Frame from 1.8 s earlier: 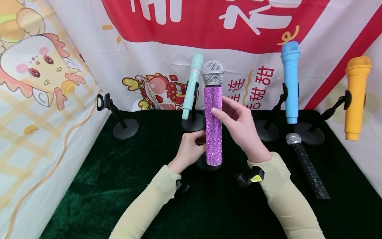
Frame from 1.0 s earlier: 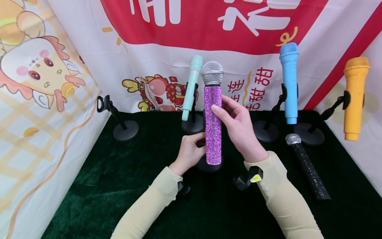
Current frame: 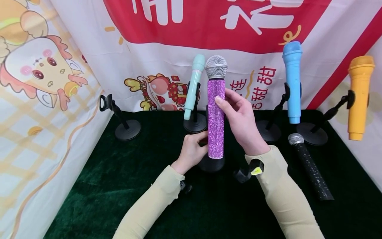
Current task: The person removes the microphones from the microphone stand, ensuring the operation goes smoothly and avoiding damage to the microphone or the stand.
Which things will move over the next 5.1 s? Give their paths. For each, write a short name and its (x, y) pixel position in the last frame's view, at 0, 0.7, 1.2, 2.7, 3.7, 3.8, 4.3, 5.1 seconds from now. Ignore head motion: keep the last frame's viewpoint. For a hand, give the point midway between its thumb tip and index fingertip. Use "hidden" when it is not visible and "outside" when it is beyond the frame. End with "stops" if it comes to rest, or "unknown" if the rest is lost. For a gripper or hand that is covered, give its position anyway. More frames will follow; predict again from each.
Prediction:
purple glitter microphone: (216, 108) (216, 104) (215, 103) (215, 103) (215, 102) (215, 101) (216, 97) (216, 95)
black microphone stand with round base: (211, 163) (212, 160) (212, 160) (212, 159) (211, 157) (211, 157) (211, 153) (211, 151)
right hand: (213, 93) (214, 87) (212, 87) (212, 107) (209, 103) (209, 102) (211, 97) (212, 94)

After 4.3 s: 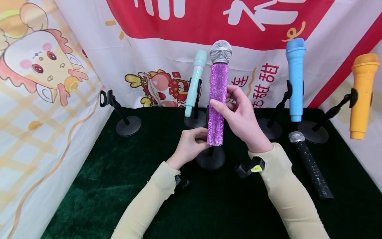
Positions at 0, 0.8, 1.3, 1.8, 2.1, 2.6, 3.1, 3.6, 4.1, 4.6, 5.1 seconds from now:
purple glitter microphone: (218, 94) (218, 92) (217, 92) (217, 92) (217, 92) (217, 91) (216, 88) (218, 81) (216, 81) (219, 81) (219, 75)
black microphone stand with round base: (212, 151) (212, 149) (212, 148) (212, 148) (213, 148) (212, 148) (212, 147) (213, 140) stops
right hand: (213, 94) (214, 91) (212, 95) (211, 104) (212, 105) (211, 104) (211, 101) (214, 92) (212, 91) (214, 90) (215, 83)

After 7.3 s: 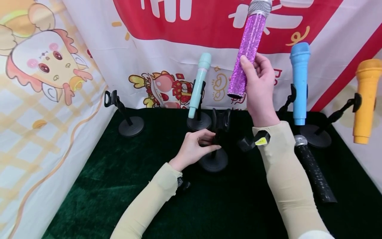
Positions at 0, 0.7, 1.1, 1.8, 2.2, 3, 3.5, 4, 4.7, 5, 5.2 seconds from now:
purple glitter microphone: (249, 46) (248, 67) (250, 78) (249, 94) (248, 106) (250, 125) (251, 133) (255, 140) (264, 148) (269, 151) (273, 153)
right hand: (241, 57) (243, 73) (245, 83) (244, 100) (243, 112) (247, 128) (249, 136) (254, 142) (264, 150) (269, 152) (273, 155)

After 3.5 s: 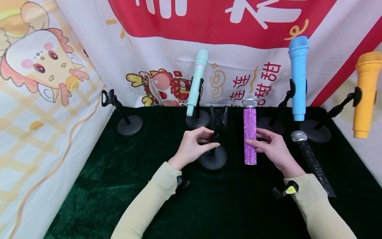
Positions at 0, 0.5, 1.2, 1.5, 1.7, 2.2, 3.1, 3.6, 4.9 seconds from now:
purple glitter microphone: (250, 130) (254, 137) (263, 145) (268, 147) (273, 150) (286, 162) (298, 169) (299, 170) hidden
right hand: (248, 133) (252, 139) (263, 147) (268, 149) (272, 152) (285, 163) (298, 170) (298, 171) (248, 136)

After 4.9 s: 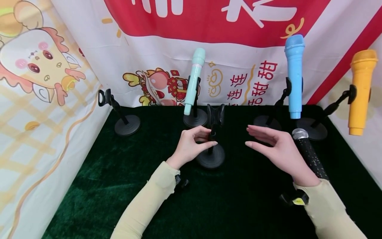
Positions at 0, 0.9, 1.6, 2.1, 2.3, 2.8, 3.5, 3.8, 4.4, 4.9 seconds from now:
right hand: (245, 134) (211, 120) (209, 122) (208, 123) (209, 124) (209, 124) (209, 125) stops

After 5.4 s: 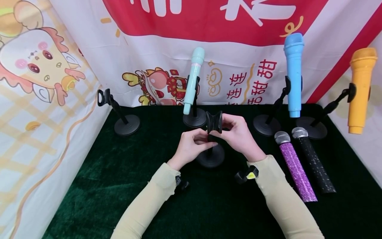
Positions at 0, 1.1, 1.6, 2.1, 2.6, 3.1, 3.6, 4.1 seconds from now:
black microphone stand with round base: (212, 137) (211, 139) (211, 139) (211, 139) (196, 136) (166, 127) (152, 112) (148, 111)
left hand: (210, 139) (210, 139) (210, 139) (210, 139) (196, 135) (165, 123) (150, 107) (146, 105)
right hand: (208, 128) (207, 129) (207, 129) (207, 129) (213, 126) (210, 120) (199, 103) (192, 96)

